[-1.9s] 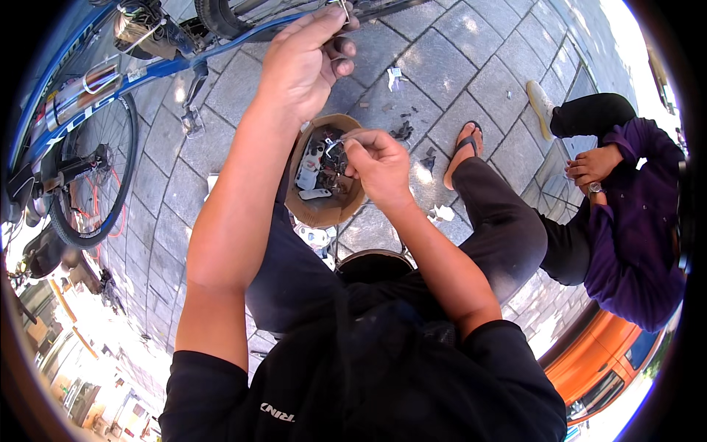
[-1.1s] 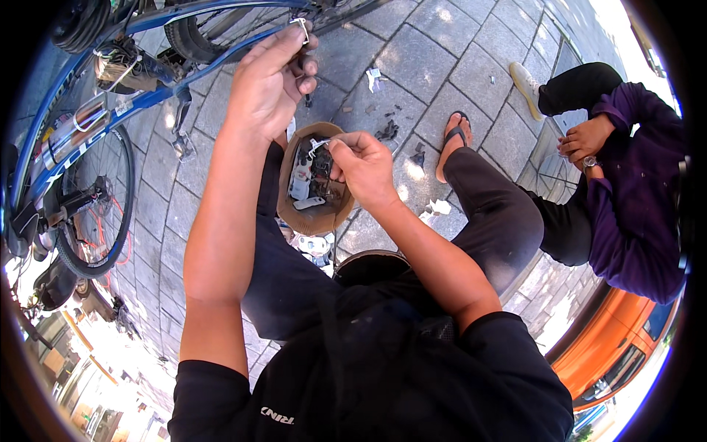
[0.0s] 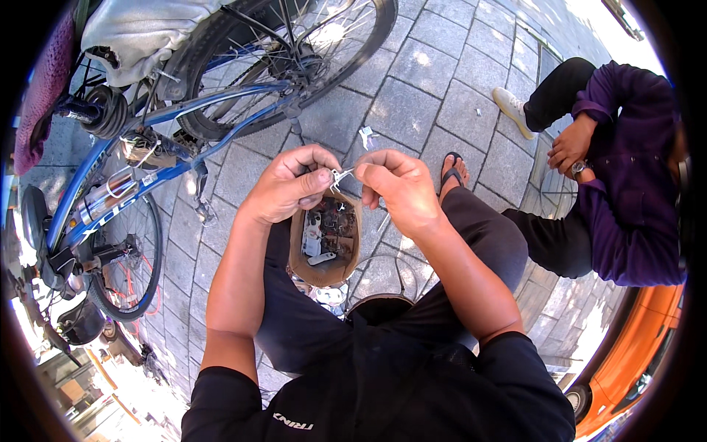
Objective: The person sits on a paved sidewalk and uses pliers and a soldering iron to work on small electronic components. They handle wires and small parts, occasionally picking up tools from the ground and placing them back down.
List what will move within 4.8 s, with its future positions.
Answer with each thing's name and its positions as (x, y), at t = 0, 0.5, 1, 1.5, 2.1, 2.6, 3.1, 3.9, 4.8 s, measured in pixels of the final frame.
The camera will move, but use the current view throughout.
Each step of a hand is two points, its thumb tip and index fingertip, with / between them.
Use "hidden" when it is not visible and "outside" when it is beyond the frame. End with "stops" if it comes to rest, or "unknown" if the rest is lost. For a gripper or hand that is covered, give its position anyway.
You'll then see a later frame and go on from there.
small silver spring clip: (339, 176) (338, 179) (341, 178) (345, 174) (350, 173) (356, 166) (354, 168) hidden (354, 154)
small metal brake pad piece: (327, 180) (326, 184) (326, 181) (329, 178) (337, 173) (341, 171) (342, 169) (348, 166) (342, 157)
left hand: (328, 173)/(334, 171) (323, 173)/(331, 174) (327, 166)/(336, 171) (332, 162)/(342, 170) (335, 162)/(344, 166) (338, 155)/(345, 163) (338, 153)/(349, 161) (343, 156)/(349, 168) (334, 148)/(339, 166)
right hand: (362, 168)/(356, 171) (359, 176)/(354, 172) (359, 172)/(360, 172) (361, 167)/(361, 172) (367, 174)/(362, 183) (375, 165)/(370, 174) (373, 165)/(371, 179) (375, 160)/(379, 174) (365, 161)/(360, 157)

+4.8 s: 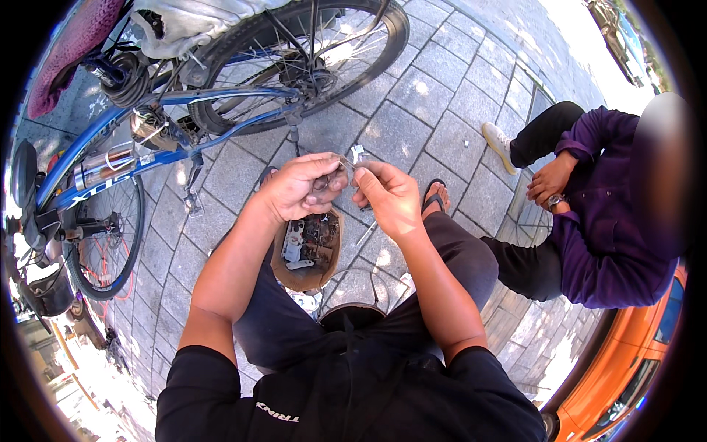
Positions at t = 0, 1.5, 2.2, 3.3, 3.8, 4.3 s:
small silver spring clip: (350, 165) (357, 168) (358, 167) (428, 153) (432, 150) (324, 201)
left hand: (333, 156)/(335, 174) (345, 160)/(356, 163) (345, 160)/(351, 166) (308, 222)/(314, 225) (312, 230)/(303, 223) (313, 199)/(324, 193)
right hand: (359, 172)/(354, 169) (357, 180)/(365, 170) (359, 179)/(367, 170) (428, 167)/(431, 164) (433, 164)/(434, 163) (327, 213)/(324, 207)

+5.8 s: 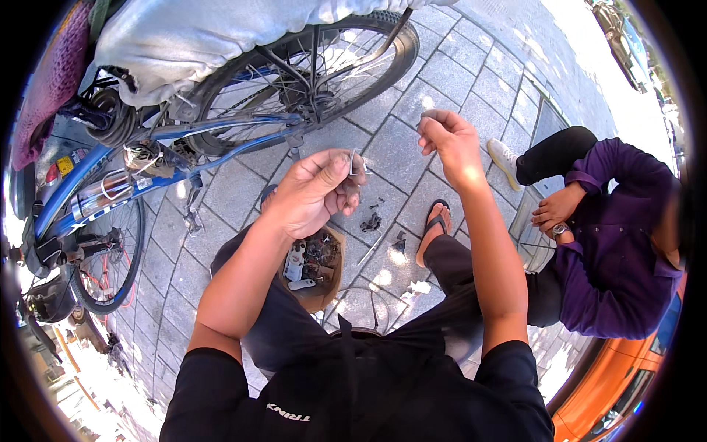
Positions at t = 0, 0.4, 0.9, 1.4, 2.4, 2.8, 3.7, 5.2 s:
small metal brake pad piece: (353, 164) (371, 170) (385, 164) (374, 164) (374, 156) (378, 156) (378, 161) (311, 151)
left hand: (339, 158)/(357, 164) (356, 166)/(373, 176) (367, 156)/(384, 170) (373, 161)/(374, 157) (364, 152)/(373, 154) (365, 157)/(372, 151) (373, 166)/(375, 157) (302, 156)/(316, 157)
right hand: (424, 121)/(419, 120) (399, 174)/(406, 164) (402, 162)/(408, 153) (408, 156)/(409, 151) (386, 163)/(390, 149) (386, 163)/(393, 154) (396, 166)/(396, 165) (399, 215)/(403, 226)

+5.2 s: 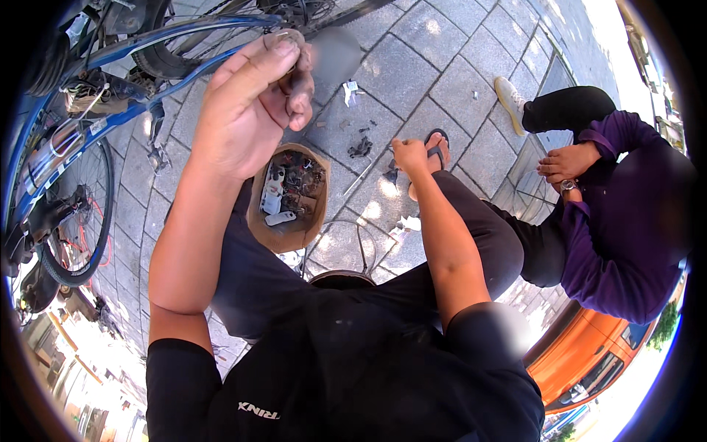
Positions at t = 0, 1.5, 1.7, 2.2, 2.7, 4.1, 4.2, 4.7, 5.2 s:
small metal brake pad piece: (294, 38) (179, 168) (174, 183) (162, 204) (157, 216) hidden hidden hidden hidden
left hand: (279, 44)/(301, 47) (177, 177)/(184, 171) (173, 191)/(178, 185) (156, 210)/(161, 204) (148, 224)/(156, 219) (144, 126)/(157, 115) (140, 128)/(153, 118) (136, 115)/(154, 100) (143, 102)/(168, 86)

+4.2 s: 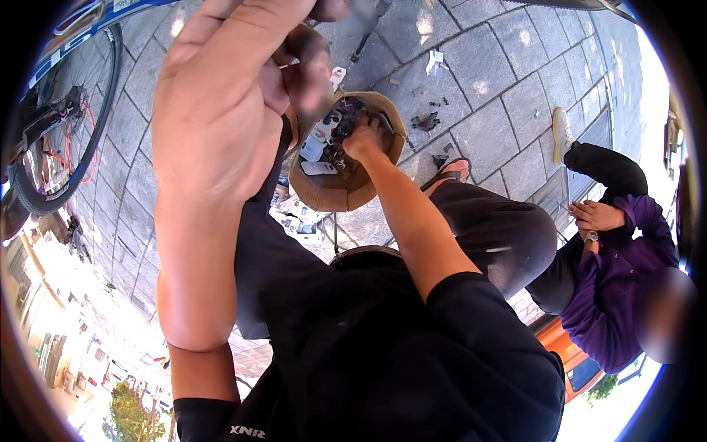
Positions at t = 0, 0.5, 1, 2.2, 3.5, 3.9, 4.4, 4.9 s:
right hand: (348, 140)/(363, 117) (345, 142)/(358, 125) (337, 166)/(345, 148) (346, 157)/(357, 140) (355, 132)/(357, 113) (352, 135)/(350, 120) (349, 129)/(353, 117) (352, 137)/(364, 117)

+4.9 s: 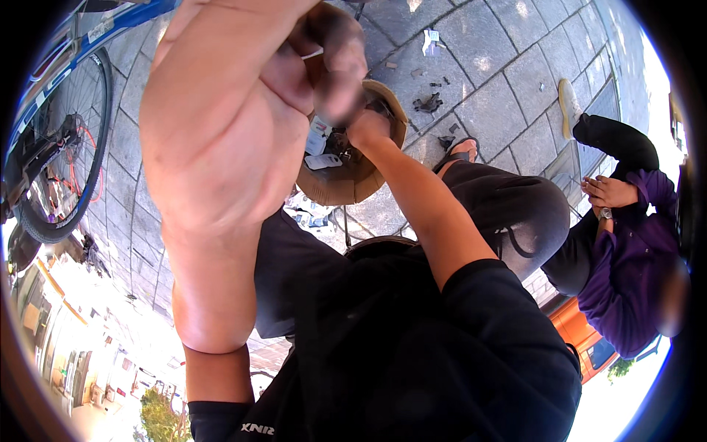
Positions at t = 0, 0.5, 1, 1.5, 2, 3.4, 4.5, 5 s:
small metal brake pad piece: hidden hidden hidden hidden hidden hidden (467, 35) (175, 264)
small white blister pack: hidden (380, 120) (377, 127) (363, 135) (376, 159) (376, 159) (376, 159) hidden
left hand: outside outside outside outside (484, 34)/(479, 43) (471, 48)/(478, 55) (481, 5)/(472, 24) (166, 269)/(177, 263)
right hand: (354, 126)/(364, 105) (348, 138)/(378, 114) (344, 133)/(378, 119) (339, 156)/(347, 155) (506, 59)/(487, 41) (529, 85)/(515, 84) (455, 114)/(454, 114) (489, 98)/(485, 85)

